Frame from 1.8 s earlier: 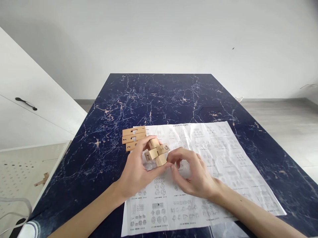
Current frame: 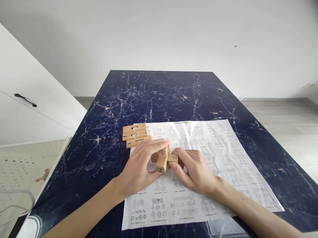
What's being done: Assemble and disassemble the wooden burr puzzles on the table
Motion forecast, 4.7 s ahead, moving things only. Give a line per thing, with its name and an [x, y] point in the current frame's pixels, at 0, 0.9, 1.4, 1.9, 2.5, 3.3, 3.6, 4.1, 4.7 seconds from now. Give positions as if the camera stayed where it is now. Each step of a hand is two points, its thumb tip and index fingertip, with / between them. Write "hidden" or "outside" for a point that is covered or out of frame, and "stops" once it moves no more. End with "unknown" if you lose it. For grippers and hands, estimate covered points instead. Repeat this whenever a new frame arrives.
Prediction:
thick notched wooden bar marked 2: [161, 164] [164, 157] [169, 167] [170, 164] [167, 161] [168, 168] [164, 161] [140, 135] [150, 155]
thick notched wooden bar: [169, 158] [161, 153] [171, 165] [170, 161] [168, 158] [172, 165] [172, 161] [179, 147] [178, 144]
thick narrow-necked wooden bar marked 1: [163, 154] [167, 149] hidden hidden hidden hidden hidden [174, 145] [172, 142]
left hand: [170, 168]/[169, 144] [175, 174]/[167, 140] [181, 191]/[176, 151] [181, 186]/[174, 150] [179, 183]/[173, 147] [182, 193]/[178, 153] [180, 187]/[172, 147] [155, 142]/[142, 123] [158, 153]/[148, 161]
right hand: [171, 161]/[178, 169] [170, 158]/[169, 161] [170, 165]/[169, 171] [171, 163]/[173, 172] [170, 165]/[177, 173] [170, 167]/[173, 175] [166, 169]/[169, 177] [167, 155]/[175, 169] [166, 152]/[176, 167]

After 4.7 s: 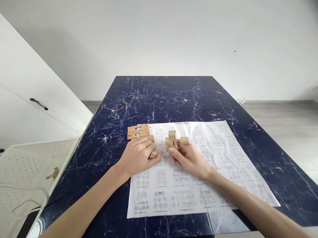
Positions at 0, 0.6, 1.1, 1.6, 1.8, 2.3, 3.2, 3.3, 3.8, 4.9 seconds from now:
thick notched wooden bar marked 2: [152, 151] [149, 152] hidden hidden hidden hidden hidden hidden hidden [140, 150]
thick notched wooden bar: [177, 141] [179, 139] [173, 150] [169, 152] [166, 147] [174, 157] [164, 147] [164, 147] [158, 139] [143, 157]
thick narrow-necked wooden bar marked 1: [172, 140] [174, 137] [166, 148] [166, 154] [166, 148] [171, 160] [168, 147] [168, 147] [178, 137] [163, 150]
left hand: [160, 150]/[150, 157] [156, 149]/[157, 145] [164, 153]/[157, 155] [165, 157]/[155, 165] [165, 152]/[156, 163] [171, 165]/[159, 173] [165, 151]/[154, 164] [165, 152]/[154, 164] [159, 144]/[146, 156] [140, 155]/[129, 163]
right hand: [167, 148]/[176, 162] [169, 146]/[176, 160] [165, 157]/[179, 165] [164, 166]/[179, 170] [166, 157]/[178, 163] [174, 176]/[180, 180] [168, 155]/[179, 162] [168, 155]/[179, 162] [172, 144]/[184, 154] [165, 154]/[164, 151]

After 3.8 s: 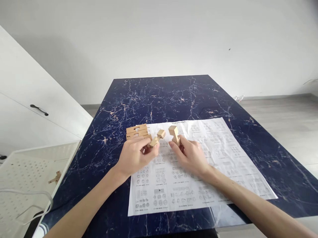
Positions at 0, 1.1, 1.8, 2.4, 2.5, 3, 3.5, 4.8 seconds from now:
thick notched wooden bar marked 2: hidden [139, 151] [139, 151] [129, 155] stops
thick notched wooden bar: [157, 139] [142, 157] [140, 162] [137, 162] [133, 162] stops
thick narrow-necked wooden bar marked 1: [175, 136] [162, 149] [146, 148] [138, 148] stops
left hand: [157, 143]/[145, 155] [139, 155]/[129, 163] [146, 171]/[132, 169] [139, 165]/[127, 174] [131, 154]/[121, 166] [122, 122]/[116, 131] [128, 128]/[123, 134] [141, 139]/[134, 128]
right hand: [170, 143]/[182, 152] [164, 153]/[163, 150] [145, 153]/[144, 149] [158, 155]/[151, 151] [160, 153]/[153, 151] [159, 150]/[155, 154] [158, 151]/[158, 157] [160, 153]/[169, 158]

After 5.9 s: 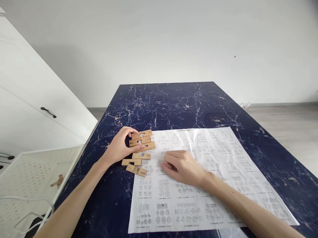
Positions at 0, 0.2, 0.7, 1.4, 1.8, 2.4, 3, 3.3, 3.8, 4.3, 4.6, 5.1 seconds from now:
flat wooden slat with open slot: [142, 134] [141, 134] [139, 135] [140, 135] [140, 133] [139, 133] [139, 133] [140, 134] [144, 134] [149, 131] [160, 135] [184, 143]
flat slotted wooden slat marked 2: [144, 147] [144, 147] [144, 147] [144, 147] [143, 145] [143, 145] [143, 142] [144, 142] [147, 140] [149, 140] [155, 141] hidden
left hand: [145, 146]/[138, 135] [145, 146]/[138, 133] [145, 146]/[140, 132] [144, 146]/[139, 131] [142, 141]/[136, 130] [145, 146]/[139, 131] [148, 146]/[138, 138] [148, 146]/[136, 139] [148, 146]/[139, 137] [153, 146]/[144, 138] [156, 146]/[154, 142] [173, 155]/[178, 148]
right hand: [165, 162]/[175, 169] [164, 162]/[174, 169] [164, 162]/[174, 170] [164, 162]/[175, 170] [164, 163]/[174, 170] [164, 162]/[174, 170] [165, 163]/[175, 168] [165, 163]/[175, 169] [166, 163]/[177, 170] [167, 164]/[177, 169] [168, 162]/[181, 167] [189, 132]/[198, 141]

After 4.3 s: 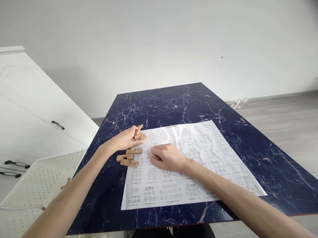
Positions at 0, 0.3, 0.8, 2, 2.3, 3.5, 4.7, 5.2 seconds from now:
flat wooden slat with open slot: [138, 130] [147, 133] [165, 137] [170, 150] [171, 153] stops
flat slotted wooden slat marked 3: hidden hidden hidden hidden hidden [165, 149] [155, 140] [157, 142]
flat slotted wooden slat marked 2: [141, 138] [145, 139] hidden [164, 157] [165, 155] [160, 155] [145, 138] [147, 140]
left hand: [143, 143]/[136, 138] [146, 143]/[144, 140] [160, 149]/[165, 143] [170, 160]/[171, 149] [170, 161]/[168, 150] [166, 155]/[160, 155] [148, 145]/[151, 139] [152, 147]/[150, 131]
right hand: [154, 156]/[161, 159] [154, 154]/[163, 157] [171, 128]/[178, 135] [167, 134]/[174, 139] [167, 134]/[174, 140] [162, 144]/[167, 146] [160, 135]/[164, 141] [158, 141]/[162, 144]

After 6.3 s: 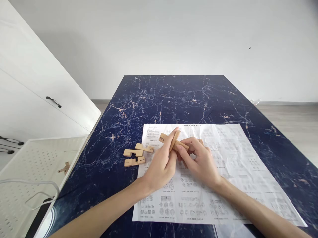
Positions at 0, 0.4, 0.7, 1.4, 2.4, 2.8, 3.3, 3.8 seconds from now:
flat wooden slat with open slot: [201, 144] [201, 144] [201, 144] [201, 144] [201, 144] [205, 162] [206, 161] [204, 152]
flat slotted wooden slat marked 3: [173, 143] [172, 142] [173, 142] [175, 137] [179, 143] [180, 145] [181, 145] [177, 142]
flat slotted wooden slat marked 2: [173, 141] [177, 142] [178, 142] [180, 139] [182, 143] [184, 146] [185, 146] [178, 140]
left hand: [176, 150]/[179, 127] [177, 151]/[183, 128] [178, 153]/[183, 128] [176, 151]/[183, 135] [181, 146]/[184, 145] [182, 147]/[186, 147] [184, 148]/[187, 147] [177, 139]/[180, 144]
right hand: [177, 147]/[178, 151] [176, 148]/[178, 152] [178, 148]/[179, 151] [179, 145]/[178, 143] [195, 137]/[203, 142] [192, 148]/[194, 148] [194, 150]/[194, 150] [202, 133]/[211, 138]

